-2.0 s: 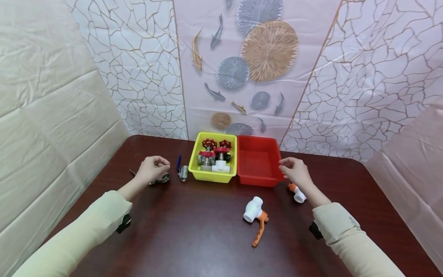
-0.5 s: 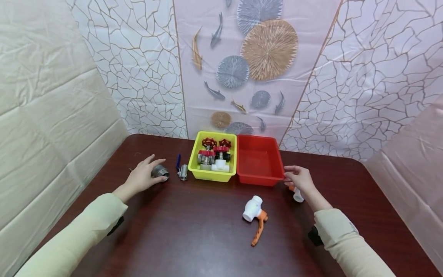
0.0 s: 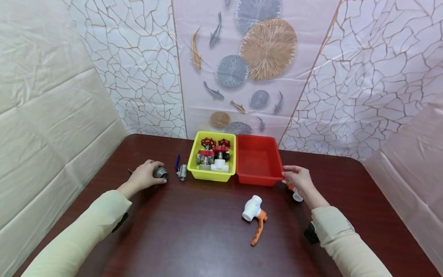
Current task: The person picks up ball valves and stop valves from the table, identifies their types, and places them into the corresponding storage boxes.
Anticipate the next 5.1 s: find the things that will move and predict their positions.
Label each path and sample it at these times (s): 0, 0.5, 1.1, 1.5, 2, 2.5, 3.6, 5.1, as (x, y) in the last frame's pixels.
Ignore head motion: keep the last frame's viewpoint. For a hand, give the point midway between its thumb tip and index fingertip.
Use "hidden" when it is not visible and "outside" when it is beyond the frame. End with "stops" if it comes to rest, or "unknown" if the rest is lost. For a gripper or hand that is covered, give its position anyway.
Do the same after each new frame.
large steel ball valve: (160, 173) (163, 173) (164, 171) (163, 170) (163, 164) (166, 144) (198, 133) (247, 152)
left hand: (170, 172) (173, 174) (174, 173) (172, 175) (172, 168) (177, 148) (210, 138) (255, 158)

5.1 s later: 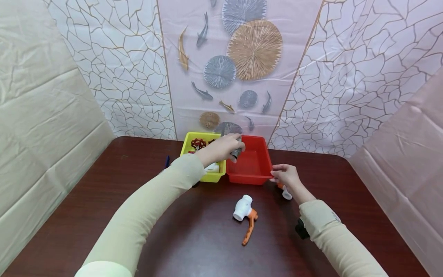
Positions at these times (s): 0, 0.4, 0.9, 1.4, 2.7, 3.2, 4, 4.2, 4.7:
large steel ball valve: (236, 152) (242, 156) (242, 162) (245, 166) stops
left hand: (244, 158) (250, 162) (249, 168) (252, 170) (251, 171) (251, 171) (253, 168) (251, 169) (248, 169)

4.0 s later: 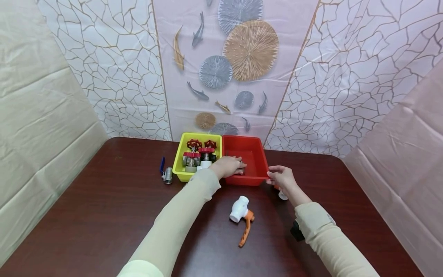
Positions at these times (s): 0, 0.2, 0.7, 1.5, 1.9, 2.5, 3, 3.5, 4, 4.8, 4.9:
left hand: (249, 169) (248, 169) (244, 170) (235, 171) (228, 171) (225, 177) (224, 177) unknown
right hand: (272, 169) (271, 169) (271, 169) (271, 169) (271, 169) (271, 169) (271, 169) (272, 169) (273, 169) (253, 176) (250, 178)

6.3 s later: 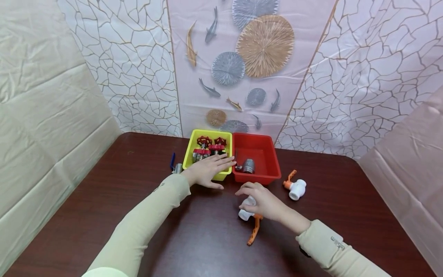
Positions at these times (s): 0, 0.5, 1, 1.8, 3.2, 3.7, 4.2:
white ball valve with orange handle: (249, 209) (249, 209) (248, 210) (247, 211) (245, 208) (248, 202) (248, 198)
right hand: (242, 200) (244, 208) (243, 213) (244, 213) (243, 210) (245, 203) (245, 197)

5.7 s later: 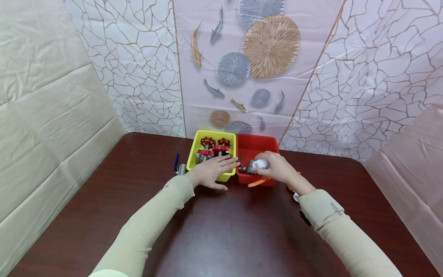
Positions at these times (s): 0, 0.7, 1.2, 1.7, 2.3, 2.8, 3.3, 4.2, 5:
white ball valve with orange handle: (262, 165) (263, 157) (261, 151) (263, 144) (261, 145) (258, 147) (257, 149) (254, 152) (254, 154)
right hand: (258, 166) (259, 157) (259, 152) (262, 143) (261, 145) (259, 147) (258, 148) (255, 154) (254, 154)

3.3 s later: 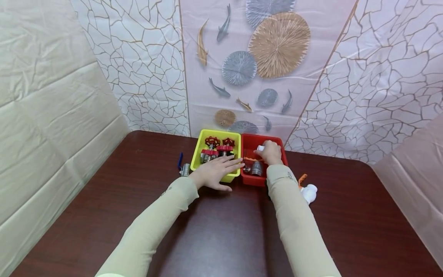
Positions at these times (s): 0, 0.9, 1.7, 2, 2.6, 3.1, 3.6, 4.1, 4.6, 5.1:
right hand: (263, 149) (260, 154) (259, 155) (260, 154) (261, 153) (262, 154) (263, 156) (265, 156) (270, 157) (276, 156)

